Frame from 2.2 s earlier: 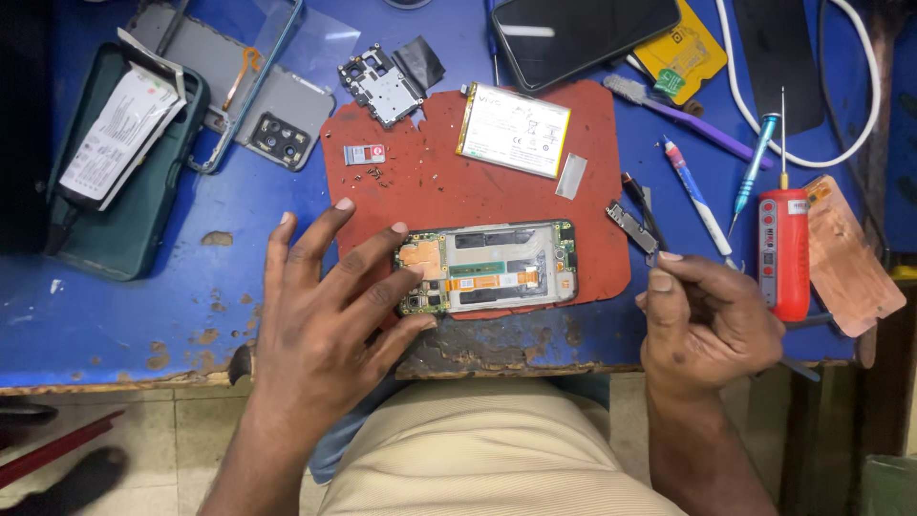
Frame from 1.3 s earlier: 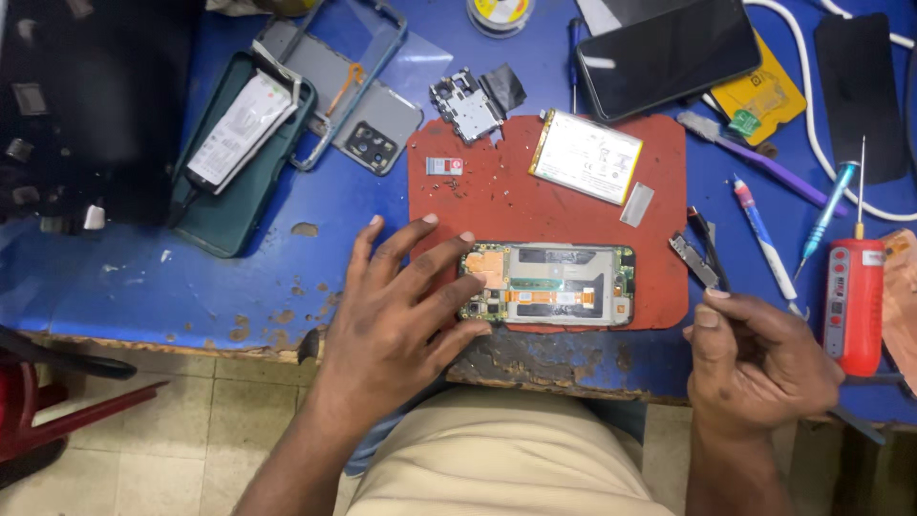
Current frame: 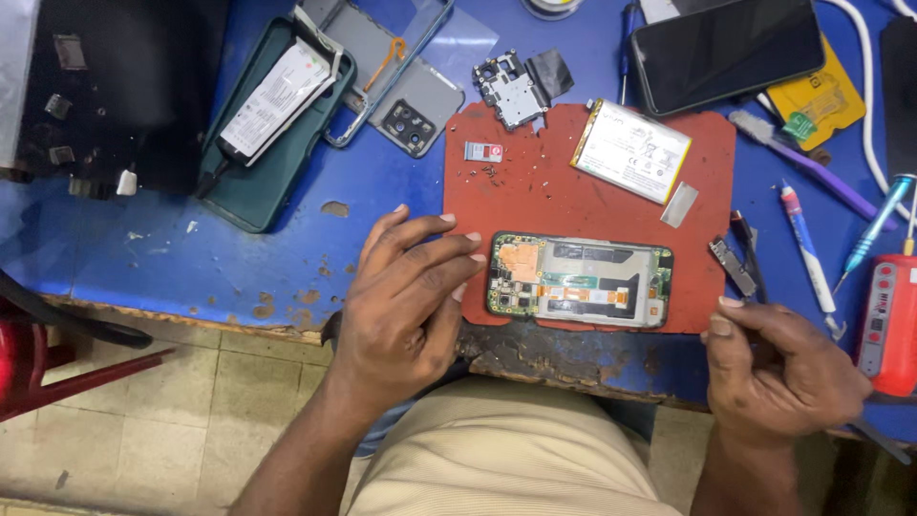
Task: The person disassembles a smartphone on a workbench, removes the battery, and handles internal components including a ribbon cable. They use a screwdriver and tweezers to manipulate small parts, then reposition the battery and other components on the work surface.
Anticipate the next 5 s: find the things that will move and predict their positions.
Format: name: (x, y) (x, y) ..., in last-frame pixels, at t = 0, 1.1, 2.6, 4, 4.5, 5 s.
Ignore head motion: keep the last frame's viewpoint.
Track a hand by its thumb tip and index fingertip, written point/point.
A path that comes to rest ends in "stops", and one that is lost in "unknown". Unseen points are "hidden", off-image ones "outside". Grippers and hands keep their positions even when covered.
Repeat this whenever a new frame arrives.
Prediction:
white glue tube: (275, 100) (275, 100) (280, 219) (4, 223) (1, 267) (1, 267)
dark green phone case: (278, 135) (278, 135) (241, 220) (224, 248) stops
left hand: (453, 289)/(478, 262) (482, 332)/(486, 298) (283, 278)/(266, 216) (41, 274)/outside (237, 310)/(229, 287) (540, 359)/(560, 263)
right hand: (727, 311)/(741, 302) (719, 317)/(735, 309) (707, 314)/(724, 307) (688, 314)/(709, 313) (685, 319)/(703, 319) (663, 334)/(680, 329)

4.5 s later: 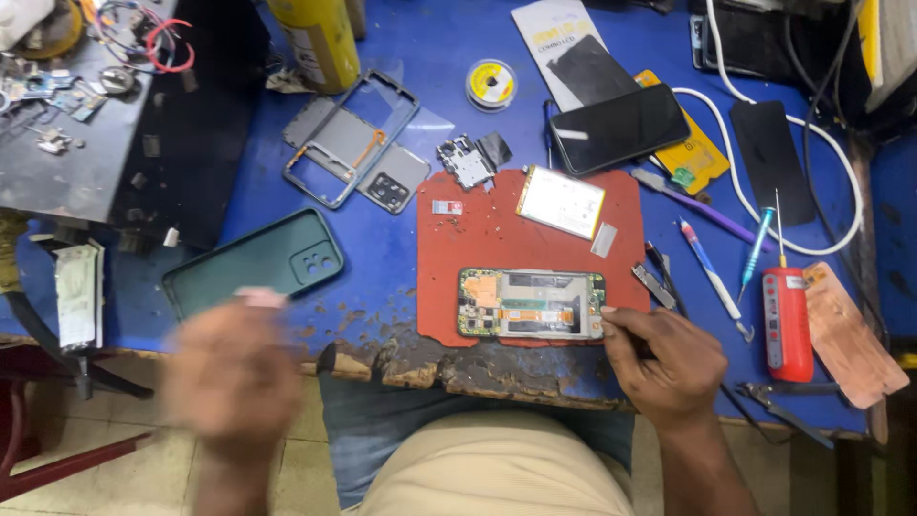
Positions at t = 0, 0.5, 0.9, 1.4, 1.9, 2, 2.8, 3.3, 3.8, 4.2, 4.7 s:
disassembled smartphone: (532, 305) (533, 309) (529, 305) (537, 292) (532, 290) (530, 291) (515, 291) (524, 294) (536, 307) (533, 309) (521, 302)
left hand: (261, 319)/(259, 298) (499, 355)/(502, 270) (507, 344)/(494, 293) (475, 300)/(489, 282) (474, 296)/(489, 265) (471, 295)/(486, 259) (465, 328)/(487, 288) (468, 337)/(490, 288) (475, 348)/(487, 296) (464, 343)/(480, 295) (465, 336)/(474, 284)
right hand: (607, 316)/(617, 312) (592, 329)/(601, 320) (579, 324)/(580, 307) (595, 309)/(601, 289) (590, 304)/(598, 288) (587, 303)/(593, 288) (560, 342)/(552, 316) (555, 34)/outside outside outside outside

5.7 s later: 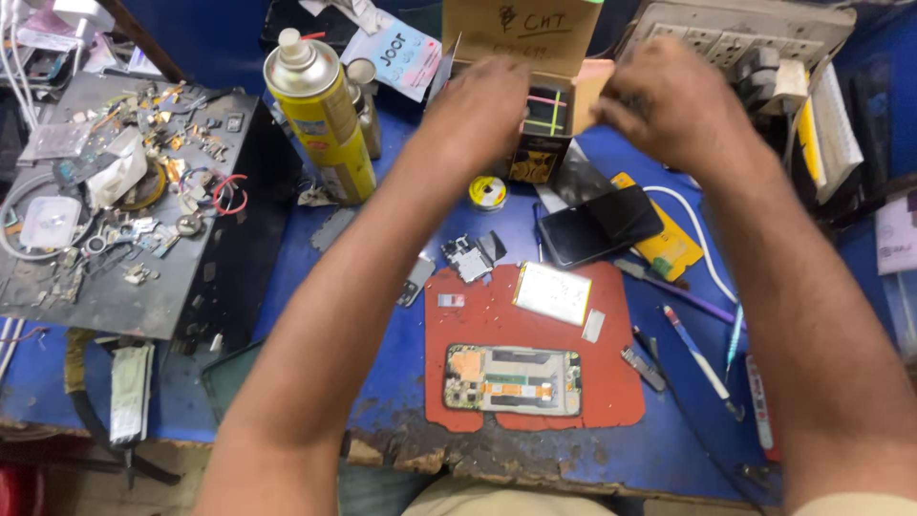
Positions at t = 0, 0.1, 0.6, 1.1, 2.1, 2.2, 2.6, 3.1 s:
smartphone wrapped in rubber bands: (542, 112) (542, 112) (520, 106) (530, 75) (639, 119) (639, 117) (669, 98) (727, 63)
left hand: (508, 115)/(516, 82) (497, 119)/(507, 77) (482, 115)/(489, 66) (524, 64)/(521, 31) (482, 122)/(484, 68) (483, 124)/(485, 61) (460, 119)/(477, 68) (471, 125)/(471, 83)
right hand: (589, 116)/(599, 96) (599, 133)/(610, 113) (601, 139)/(607, 89) (537, 137)/(570, 16) (631, 175)/(691, 91) (630, 175)/(694, 88) (629, 160)/(727, 84) (649, 130)/(760, 80)

